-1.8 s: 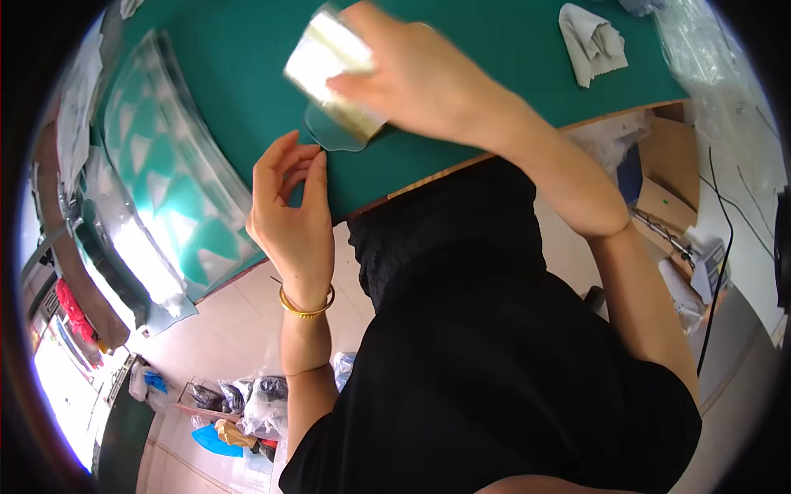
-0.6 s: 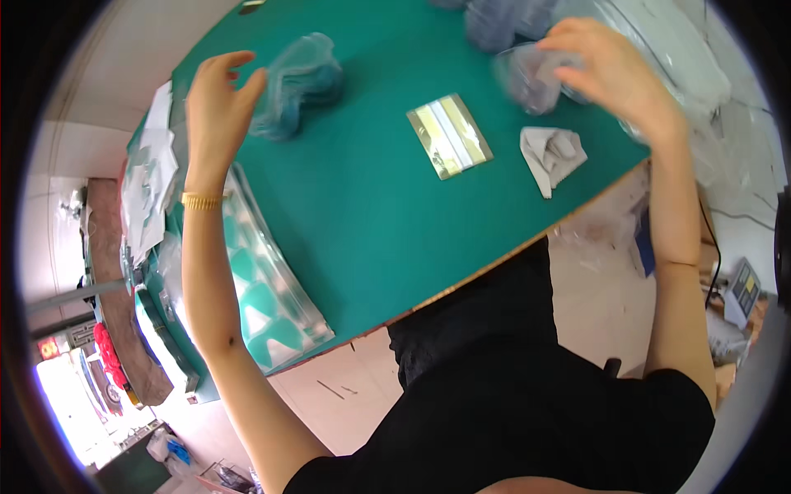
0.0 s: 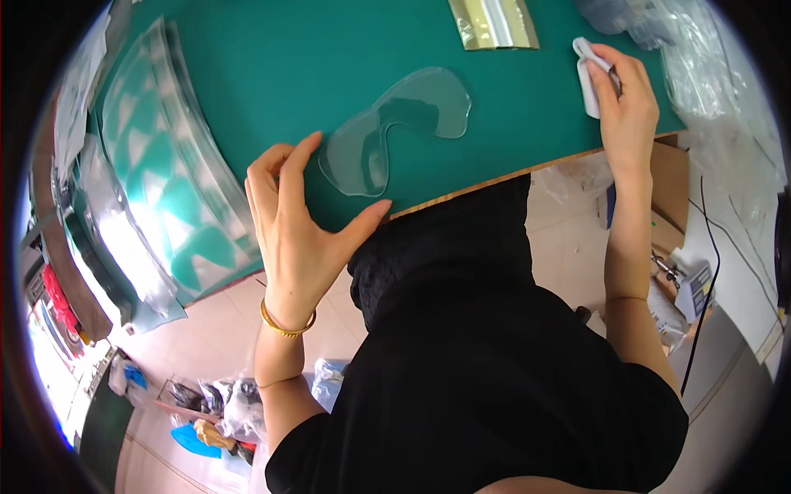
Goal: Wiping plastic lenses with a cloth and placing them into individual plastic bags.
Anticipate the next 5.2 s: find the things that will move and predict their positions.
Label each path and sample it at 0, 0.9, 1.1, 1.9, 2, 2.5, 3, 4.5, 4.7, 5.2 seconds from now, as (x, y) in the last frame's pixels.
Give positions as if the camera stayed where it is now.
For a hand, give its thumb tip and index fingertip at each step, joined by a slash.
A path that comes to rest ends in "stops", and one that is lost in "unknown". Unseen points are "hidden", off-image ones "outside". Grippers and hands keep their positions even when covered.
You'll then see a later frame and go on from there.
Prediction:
white wiping cloth: (591, 74) (374, 125) (346, 144) (612, 75) stops
clear goggle lens: (393, 117) (366, 157) (366, 167) (406, 136) stops
thin lens-shaped protective film: hidden hidden hidden hidden hidden (186, 283) (190, 252) (464, 232) (458, 217) (487, 229)
left hand: (366, 196)/(323, 138) (372, 196)/(330, 147) (369, 196)/(327, 148) (197, 263)/(175, 268) (201, 272)/(191, 277) (182, 304)/(181, 293) (193, 292)/(191, 282) (400, 264)/(382, 249) (395, 247)/(374, 232) (411, 275)/(409, 259)
right hand: (588, 64)/(590, 45) (389, 146)/(378, 134) (369, 148)/(366, 140) (606, 20)/outside (470, 4)/outside (189, 308)/(178, 280) (168, 207)/(182, 199) (524, 183)/(524, 169) (522, 167)/(524, 153) (529, 161)/(545, 162)

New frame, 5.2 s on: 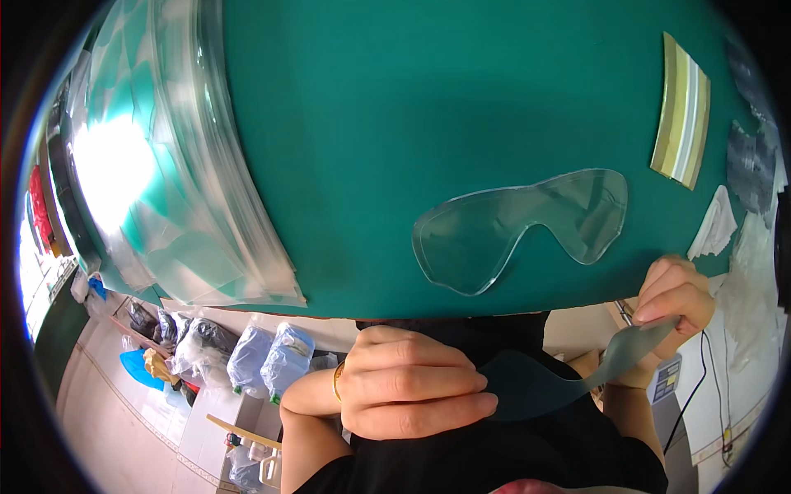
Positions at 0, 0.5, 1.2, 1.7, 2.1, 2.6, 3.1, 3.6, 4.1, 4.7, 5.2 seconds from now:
shiny gold striped card: (682, 111) (682, 111) (682, 111) (682, 111) (682, 111) (687, 145) (632, 161) (666, 224) (637, 207) (631, 192) (673, 203)
thin lens-shaped protective film: (575, 383) (536, 214) (528, 211) (530, 207) (535, 203) (509, 188) (496, 176) (502, 177) (502, 170) (515, 208) (503, 189)
left hand: (473, 395)/(487, 393) (425, 263)/(389, 206) (415, 241)/(364, 187) (417, 241)/(366, 187) (417, 238)/(368, 187) (417, 228)/(371, 182) (422, 217)/(372, 168) (420, 218)/(375, 169) (416, 219)/(359, 171) (430, 287)/(298, 214) (411, 243)/(329, 177)
right hand: (638, 320)/(642, 311) (630, 225)/(627, 239) (616, 224)/(616, 238) (619, 225)/(617, 241) (617, 226)/(617, 241) (688, 131)/(731, 131) (616, 220)/(665, 194) (692, 241)/(703, 198) (638, 233)/(663, 200) (615, 233)/(654, 224) (698, 208)/(702, 176)

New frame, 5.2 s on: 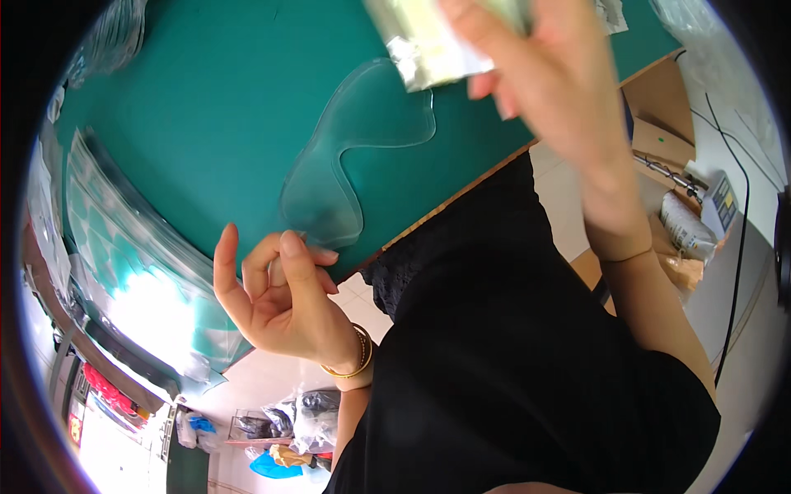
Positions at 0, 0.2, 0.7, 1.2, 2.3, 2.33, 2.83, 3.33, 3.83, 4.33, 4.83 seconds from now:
shiny gold striped card: (439, 31) (421, 57) (304, 99) (287, 129) (318, 158) (317, 160) (449, 3) outside stops
white wiping cloth: (612, 15) (612, 15) (612, 15) (612, 15) (612, 15) (612, 15) (612, 15) (612, 15) (598, 6) (587, 0) (274, 248)
clear goggle lens: (340, 138) (340, 138) (320, 190) (324, 202) (313, 213) (311, 214) (332, 131) (276, 83) hidden hidden hidden
clear goggle lens: hidden hidden hidden hidden hidden hidden hidden hidden outside (319, 143) (324, 150)
thin lens-shaped protective film: (334, 151) (328, 152) (319, 193) hidden hidden hidden hidden hidden hidden hidden hidden
left hand: (286, 231)/(228, 229) (287, 235)/(231, 231) (304, 244)/(239, 229) (322, 246)/(243, 221) (324, 242)/(249, 219) (325, 243)/(249, 220) (270, 256)/(238, 236) (257, 129)/(221, 102) unknown
right hand: (436, 11)/outside (444, 43)/outside (340, 111)/(325, 52) (317, 151)/(320, 100) (346, 183)/(351, 127) (345, 189)/(351, 137) outside unknown

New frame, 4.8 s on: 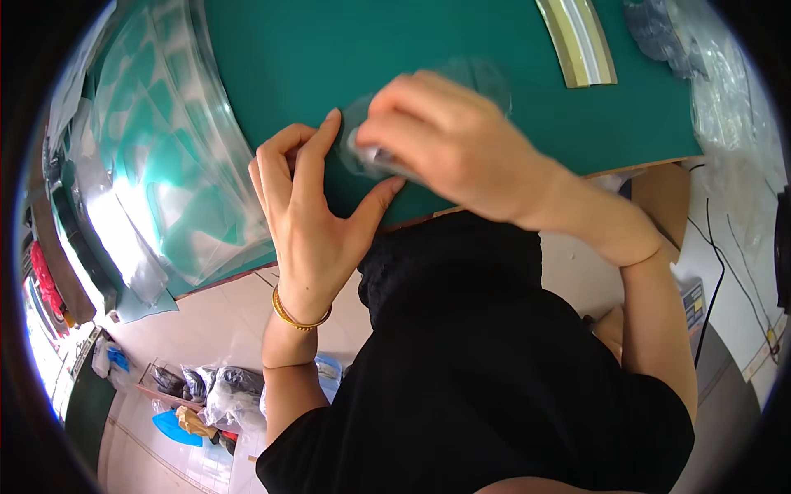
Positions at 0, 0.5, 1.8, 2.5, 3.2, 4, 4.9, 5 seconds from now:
white wiping cloth: (371, 153) (486, 73) (378, 117) (652, 104) stops
clear goggle lens: (414, 111) (411, 69) (387, 146) (414, 120) stops
thin lens-shaped protective film: hidden hidden hidden hidden (174, 239) (175, 242) (277, 173) (333, 170)
left hand: (381, 182)/(340, 117) (421, 157)/(366, 86) (393, 190)/(352, 130) (194, 247)/(161, 244) (145, 271)/(141, 253) (158, 258)/(148, 238) (226, 260)/(232, 241) (274, 272)/(260, 253)
right hand: (396, 147)/(377, 132) (481, 66)/(481, 42) (405, 120)/(400, 110) (671, 70)/(677, 51) (145, 246)/(129, 232) (149, 252)/(154, 232) (398, 257)/(359, 181) (468, 278)/(444, 120)

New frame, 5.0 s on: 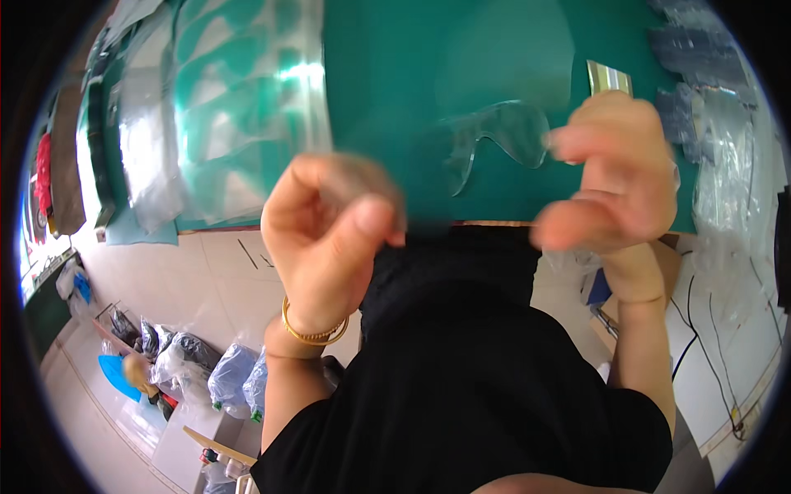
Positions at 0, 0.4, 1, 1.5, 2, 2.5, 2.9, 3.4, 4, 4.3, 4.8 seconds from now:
shiny gold striped card: (609, 80) (609, 80) (609, 80) (609, 80) (609, 80) (609, 80) (616, 112) (598, 107) (586, 118) (579, 115) (563, 105)
thin lens-shaped protective film: (451, 136) (528, 203) (488, 138) (486, 137) (485, 136) (484, 135) (476, 138) stops
left hand: (365, 196)/(349, 180) (456, 234)/(445, 214) (417, 164)/(393, 126) (417, 168)/(393, 129) (416, 167)/(391, 127) (417, 164)/(392, 126) (416, 161)/(395, 124) (416, 151)/(398, 116) (418, 153)/(398, 117) (421, 151)/(400, 112) (434, 140)/(378, 88)
right hand: (527, 246)/(545, 131) (589, 175)/(588, 179) (559, 140)/(554, 155) (554, 141)/(550, 152) (551, 141)/(548, 150) (546, 142)/(546, 150) (628, 117)/(656, 110) (548, 134)/(576, 110) (570, 117)/(587, 122) (563, 118)/(583, 111) (544, 111)/(566, 101)

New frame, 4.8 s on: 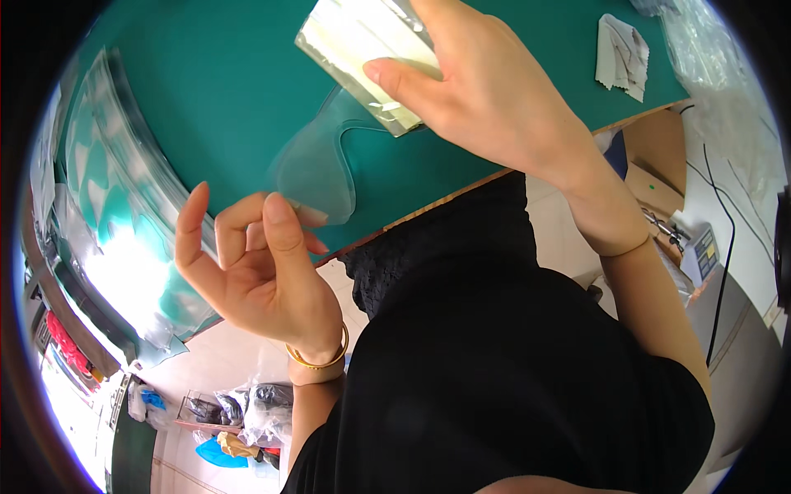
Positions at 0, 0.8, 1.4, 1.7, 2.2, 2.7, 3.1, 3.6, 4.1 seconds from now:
shiny gold striped card: (367, 56) (276, 127) (280, 162) (432, 61) outside stops
white wiping cloth: (622, 56) (622, 56) (622, 56) (622, 56) (622, 56) (622, 56) (622, 56) (398, 134) (328, 191)
clear goggle lens: (336, 130) (313, 195) (365, 109) (343, 134) (368, 105) hidden hidden hidden hidden
clear goggle lens: hidden hidden hidden hidden hidden outside (383, 112) (343, 144) (375, 107)
left hand: (275, 196)/(201, 185) (318, 226)/(239, 186) (317, 229)/(240, 197) (275, 249)/(240, 219) (332, 135)/(318, 97) unknown
right hand: (386, 62)/(417, 25) (314, 147)/(329, 109) (316, 195)/(323, 150) (480, 28)/outside unknown

